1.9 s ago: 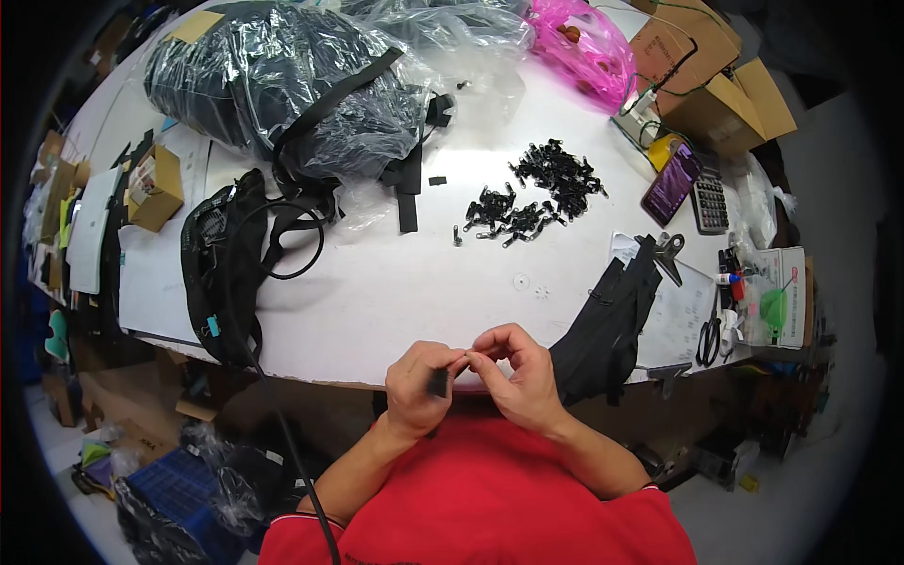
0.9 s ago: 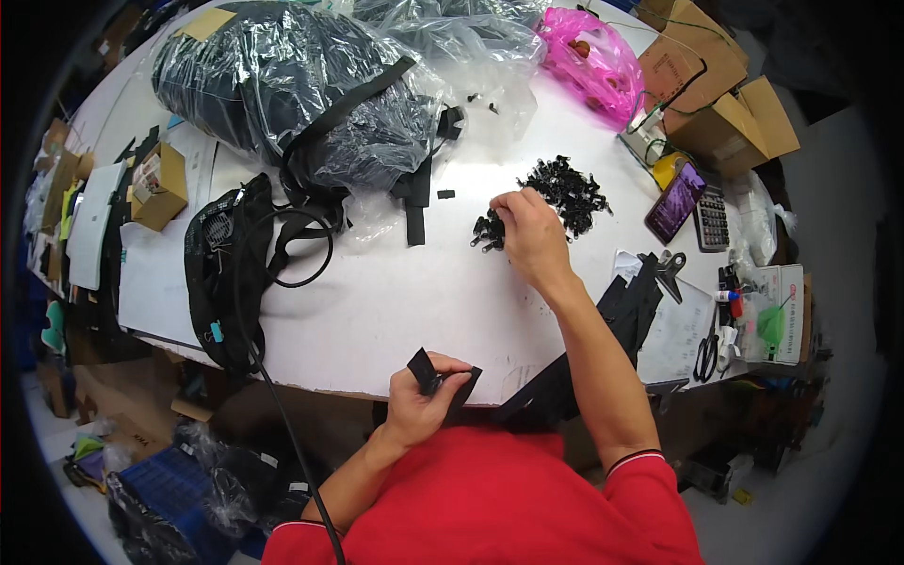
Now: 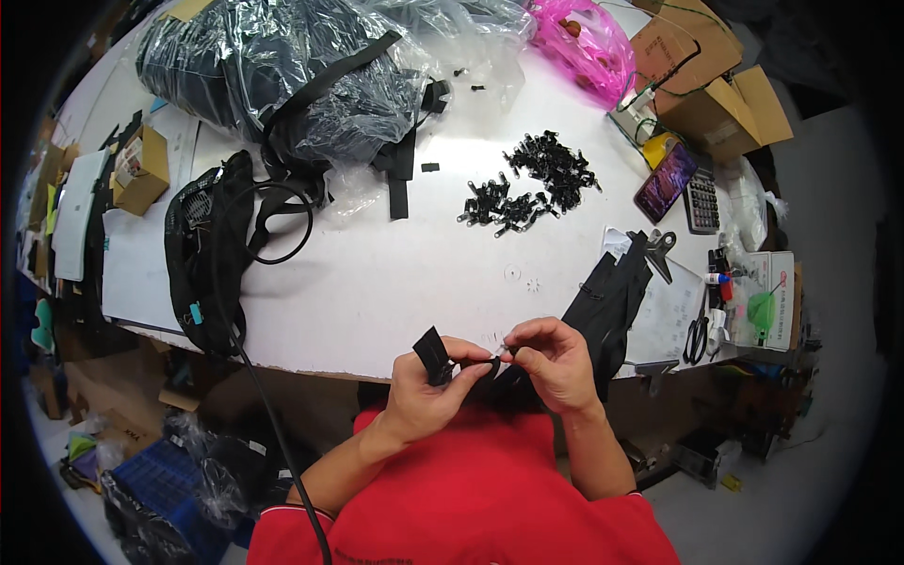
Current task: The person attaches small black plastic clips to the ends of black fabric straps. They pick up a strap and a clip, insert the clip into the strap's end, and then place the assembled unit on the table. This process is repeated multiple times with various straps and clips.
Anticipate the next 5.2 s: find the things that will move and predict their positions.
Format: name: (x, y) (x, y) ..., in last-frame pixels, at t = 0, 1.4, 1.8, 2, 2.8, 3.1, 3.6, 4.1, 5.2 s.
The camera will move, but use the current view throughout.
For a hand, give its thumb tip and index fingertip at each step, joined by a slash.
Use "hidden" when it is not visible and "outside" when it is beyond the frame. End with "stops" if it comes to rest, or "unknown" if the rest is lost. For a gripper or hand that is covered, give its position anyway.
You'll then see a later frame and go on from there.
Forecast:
black fabric strap: (483, 381) (475, 393) (474, 390) (476, 390) (474, 390) (473, 391) (474, 395) (474, 399) hidden
black fabric strap: (432, 355) (426, 354) (423, 351) (425, 359) (426, 355) (426, 356) (420, 380) (438, 346) (449, 348)
small black clip: (504, 350) (490, 366) (486, 361) (486, 362) (485, 360) (486, 361) (479, 366) hidden hidden
left hand: (481, 366)/(481, 356) (473, 368)/(487, 355) (470, 365)/(483, 355) (470, 365)/(480, 352) (471, 365)/(482, 351) (472, 365)/(482, 353) (465, 370)/(471, 359) (477, 374)/(473, 370) (479, 374)/(491, 373)
right hand: (519, 353)/(518, 333) (493, 375)/(491, 371) (487, 373)/(488, 370) (483, 374)/(484, 367) (484, 369)/(487, 364) (481, 368)/(487, 368) (483, 369)/(488, 363) (486, 383)/(493, 372) (520, 349)/(520, 329)

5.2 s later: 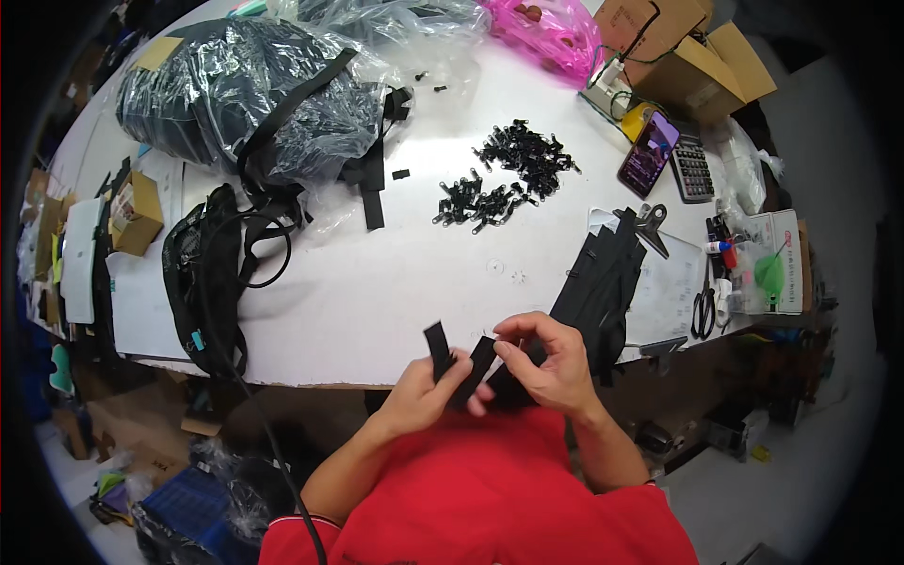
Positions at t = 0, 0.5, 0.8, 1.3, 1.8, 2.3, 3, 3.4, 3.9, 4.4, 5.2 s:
black fabric strap: (475, 367) (444, 393) (463, 389) (455, 394) (443, 388) (448, 387) (469, 391) (465, 387) (462, 391) (464, 383) (452, 399)
black fabric strap: (439, 349) (318, 347) (408, 377) (422, 393) (394, 360) (399, 357) (413, 371) (411, 371) (408, 359) (403, 366) (407, 352)
small black clip: hidden hidden hidden hidden (482, 211) (479, 322) (474, 370) (475, 367) (471, 370) (468, 364) (462, 377)
left hand: (471, 372)/(485, 369) (372, 363)/(363, 355) (454, 387)/(447, 378) (455, 377)/(455, 367) (442, 366)/(439, 365) (448, 366)/(453, 357) (463, 376)/(462, 362) (458, 368)/(465, 356) (457, 372)/(469, 360) (455, 369)/(463, 356) (453, 369)/(449, 365)
right hand: (507, 343)/(506, 323) (497, 388)/(489, 372) (474, 375)/(469, 365) (476, 375)/(469, 356) (496, 221)/(491, 212) (488, 326)/(482, 313) (484, 375)/(486, 360) (476, 376)/(473, 372) (476, 378)/(476, 377) (468, 374)/(472, 368) (460, 389)/(467, 378)

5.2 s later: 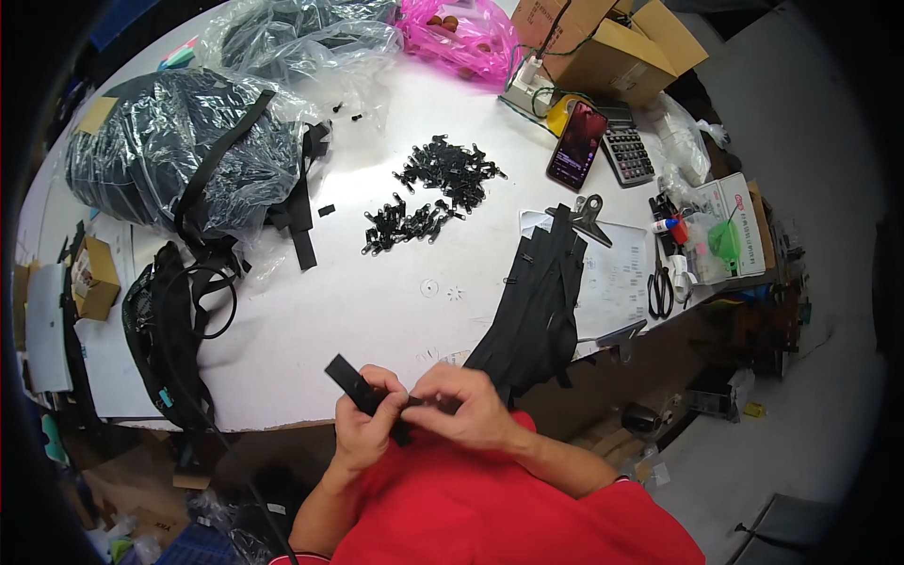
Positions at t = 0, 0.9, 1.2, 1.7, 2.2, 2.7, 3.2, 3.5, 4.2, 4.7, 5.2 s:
black fabric strap: hidden (408, 379) (408, 391) (405, 396) (403, 401) (427, 405) (432, 408) (421, 409) (434, 409) (430, 412) (421, 407)
black fabric strap: (355, 384) (340, 388) (344, 385) (381, 394) (354, 393) (362, 390) (379, 392) (359, 395) (367, 389) (374, 391) (363, 396)
small black clip: hidden hidden hidden hidden (427, 247) (434, 376) (437, 387) (430, 366) (436, 377) (433, 388) (434, 387)
left hand: (402, 395)/(397, 391) (397, 383)/(386, 359) (375, 377)/(390, 362) (400, 379)/(397, 381) (397, 388)/(397, 385) (420, 394)/(410, 373) (427, 397)/(414, 376) (414, 398)/(402, 381) (420, 394)/(411, 375) (426, 396)/(416, 375) (412, 392)/(415, 383)
right hand: (410, 414)/(416, 402) (441, 365)/(433, 337) (437, 379)/(431, 353) (419, 344)/(415, 336) (436, 249)/(435, 245) (441, 380)/(432, 361) (443, 394)/(439, 377) (443, 375)/(437, 364) (441, 383)/(437, 369) (440, 394)/(440, 381) (438, 394)/(438, 380)

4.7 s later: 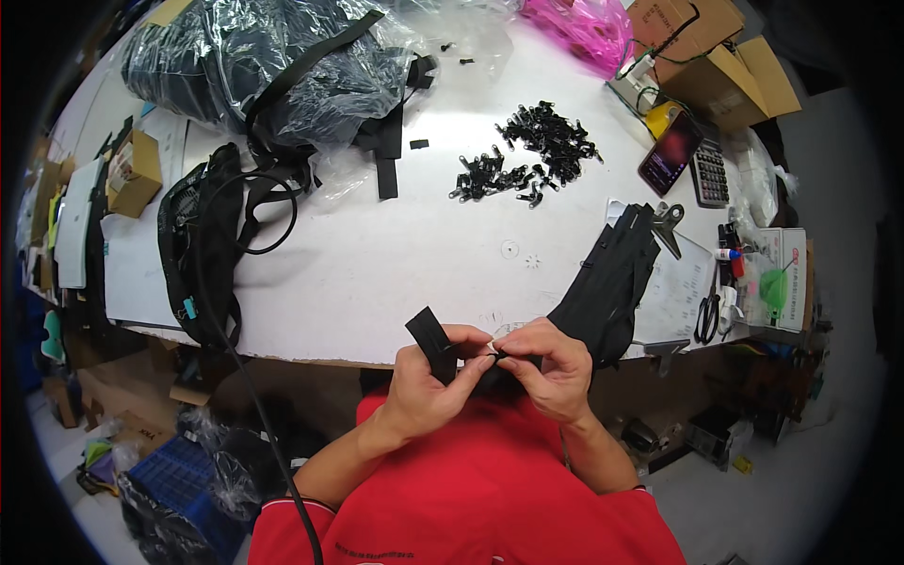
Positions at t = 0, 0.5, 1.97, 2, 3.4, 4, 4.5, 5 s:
black fabric strap: hidden hidden hidden hidden (479, 347) (478, 375) (470, 364) (471, 364)
black fabric strap: (432, 343) (422, 346) (431, 353) (428, 353) (426, 325) (440, 349) (431, 347) (431, 335)
small black clip: (497, 353) (497, 352) (479, 352) (479, 351) hidden hidden hidden hidden
small black clip: hidden hidden hidden hidden hidden hidden (525, 196) (498, 325)
left hand: (486, 360)/(482, 336) (474, 353)/(483, 344) (464, 351)/(479, 344) (463, 351)/(479, 344) (465, 340)/(472, 343) (480, 362)/(485, 349) (468, 355)/(469, 353) (467, 349)/(471, 339)
right hand: (501, 361)/(507, 347) (500, 361)/(503, 346) (476, 360)/(481, 359) (475, 360)/(480, 359) (504, 349)/(500, 323) (496, 361)/(500, 341) (541, 198)/(539, 186) (504, 332)/(502, 317)

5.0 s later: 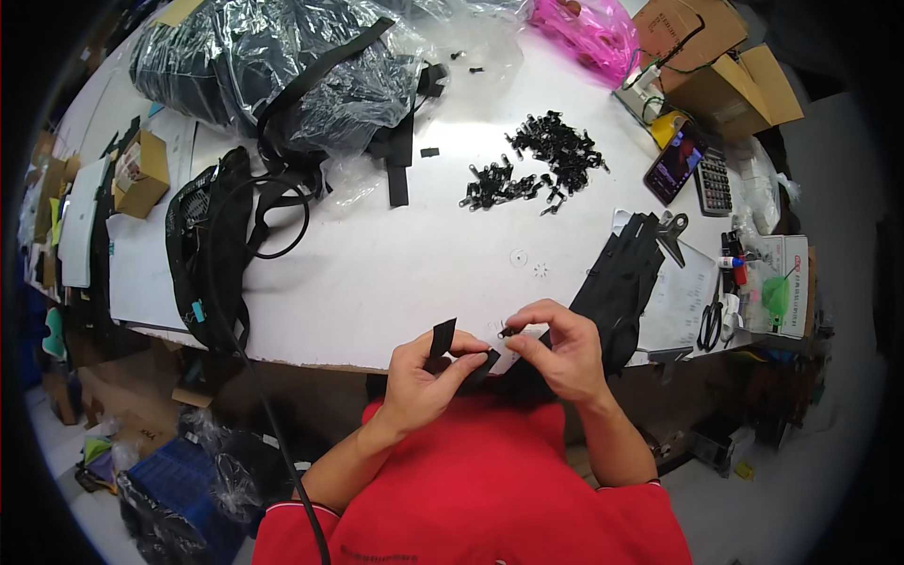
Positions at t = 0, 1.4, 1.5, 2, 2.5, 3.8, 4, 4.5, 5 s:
black fabric strap: (441, 342) (435, 349) (434, 349) (435, 360) (439, 365) (478, 371) (463, 360) (471, 363) (484, 368)
small black clip: (507, 332) (488, 361) (487, 362) (484, 358) (478, 363) hidden hidden hidden hidden
small black clip: (551, 209) (551, 209) (551, 209) (551, 209) (551, 209) (551, 209) (551, 209) (553, 208) (506, 343)
left hand: (476, 356)/(481, 345) (474, 361)/(483, 346) (472, 362)/(482, 349) (471, 361)/(482, 348) (467, 362)/(476, 356) (455, 346)/(510, 378) (489, 360)/(490, 335) (481, 352)/(481, 352) (482, 356)/(487, 341)
right hand: (513, 339)/(511, 324) (493, 367)/(491, 364) (491, 367)/(490, 366) (483, 366)/(490, 362) (479, 368)/(487, 366) (508, 351)/(503, 325) (508, 352)/(508, 335) (565, 210)/(566, 199) (511, 352)/(516, 333)

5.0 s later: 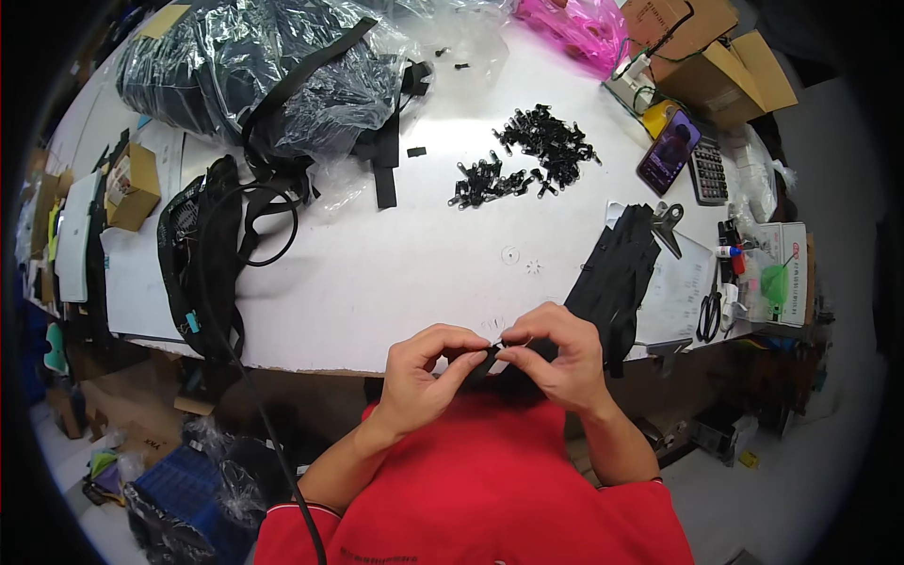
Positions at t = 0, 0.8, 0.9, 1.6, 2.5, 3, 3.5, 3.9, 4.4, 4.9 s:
black fabric strap: (479, 369) (485, 381) (486, 381) (478, 375) (472, 379) (477, 375) (476, 375) (478, 379) (565, 337) (574, 303)
small black clip: (499, 343) (493, 357) (492, 357) (489, 353) (485, 363) (484, 354) (478, 356) (479, 357) hidden hidden
left hand: (476, 357)/(481, 341) (481, 364)/(479, 346) (481, 363)/(479, 346) (473, 358)/(483, 341) (469, 357)/(485, 351) (466, 355)/(478, 342) (463, 354)/(474, 342) (461, 360)/(465, 353) (494, 344)/(488, 319) (517, 333)/(516, 318)
right hand: (505, 351)/(509, 332) (501, 366)/(507, 351) (501, 366)/(506, 351) (493, 361)/(493, 354) (488, 370)/(487, 369) (481, 363)/(486, 357) (477, 363)/(483, 361) (480, 364)/(487, 353) (572, 314)/(583, 315) (575, 278)/(629, 254)

